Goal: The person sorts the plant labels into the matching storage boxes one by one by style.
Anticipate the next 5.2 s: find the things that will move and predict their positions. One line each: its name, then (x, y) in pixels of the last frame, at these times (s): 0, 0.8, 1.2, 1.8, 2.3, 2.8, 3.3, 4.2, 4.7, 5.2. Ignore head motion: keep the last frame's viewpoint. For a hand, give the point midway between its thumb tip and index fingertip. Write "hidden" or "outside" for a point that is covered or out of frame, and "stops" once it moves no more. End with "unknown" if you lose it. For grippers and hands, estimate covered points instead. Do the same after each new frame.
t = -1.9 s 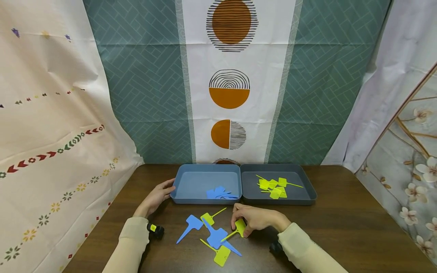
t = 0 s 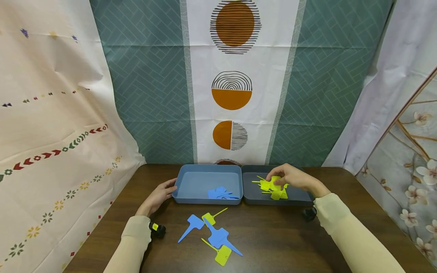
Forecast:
yellow-green plant label: (276, 182) (286, 177) (287, 177) (287, 192) stops
right hand: (269, 182) (279, 175) (279, 176) (279, 177) (275, 176) (268, 179) (258, 188) (235, 212) (222, 223) (218, 231)

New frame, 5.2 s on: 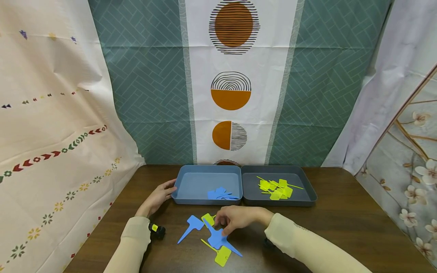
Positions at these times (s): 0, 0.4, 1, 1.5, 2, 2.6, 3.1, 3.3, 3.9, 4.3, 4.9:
blue T-shaped plant label: (215, 240) (215, 240) (218, 237) (219, 237) (221, 230) (227, 213) (229, 197) (227, 190) (225, 186) (224, 188) (225, 193)
right hand: (218, 232) (218, 236) (221, 233) (221, 232) (220, 226) (224, 209) (226, 192) (226, 186) (221, 179) stops

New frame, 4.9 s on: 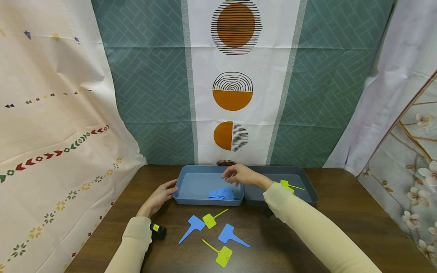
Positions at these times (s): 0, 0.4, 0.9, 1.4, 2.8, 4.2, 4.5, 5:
blue T-shaped plant label: (227, 234) (227, 234) (227, 234) (227, 234) (226, 233) (226, 227) (226, 225) (227, 217)
right hand: (222, 180) (224, 183) (224, 192) (224, 204) (223, 234) (223, 230) (223, 228) (223, 219)

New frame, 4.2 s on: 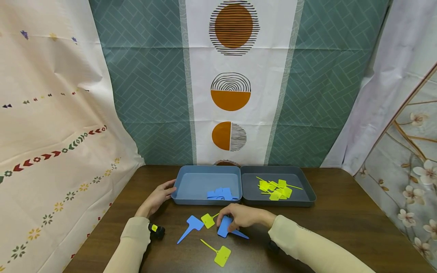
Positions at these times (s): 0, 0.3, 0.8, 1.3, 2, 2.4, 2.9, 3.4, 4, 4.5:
blue T-shaped plant label: (225, 227) (225, 225) (226, 217) (227, 201) (225, 184) (222, 183) (221, 184) (220, 194) stops
right hand: (221, 229) (221, 228) (222, 219) (223, 204) (221, 184) (218, 182) (217, 182) (217, 183) (219, 183) (222, 185)

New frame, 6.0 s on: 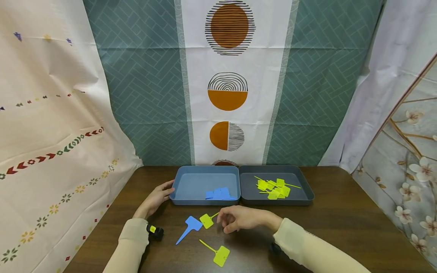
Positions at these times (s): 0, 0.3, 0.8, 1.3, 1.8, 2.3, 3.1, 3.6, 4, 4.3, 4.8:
yellow-green plant label: (221, 256) (221, 256) (220, 256) (226, 249) (225, 249) (226, 245) (228, 233) (240, 208) (260, 189) (268, 183) (275, 177)
right hand: (219, 229) (219, 239) (216, 255) (223, 250) (222, 252) (221, 250) (223, 236) (235, 210) (254, 189) (262, 183) (271, 175)

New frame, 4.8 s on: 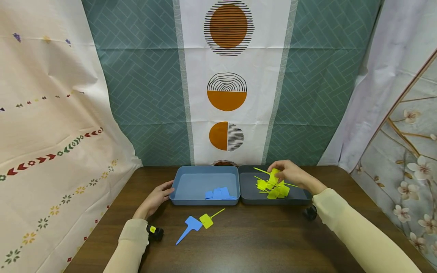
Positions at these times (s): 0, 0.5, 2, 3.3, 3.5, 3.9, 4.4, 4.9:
yellow-green plant label: (274, 177) (277, 177) (277, 189) stops
right hand: (270, 174) (273, 174) (260, 178) (214, 211) (209, 216) (204, 221) (203, 227) (207, 228)

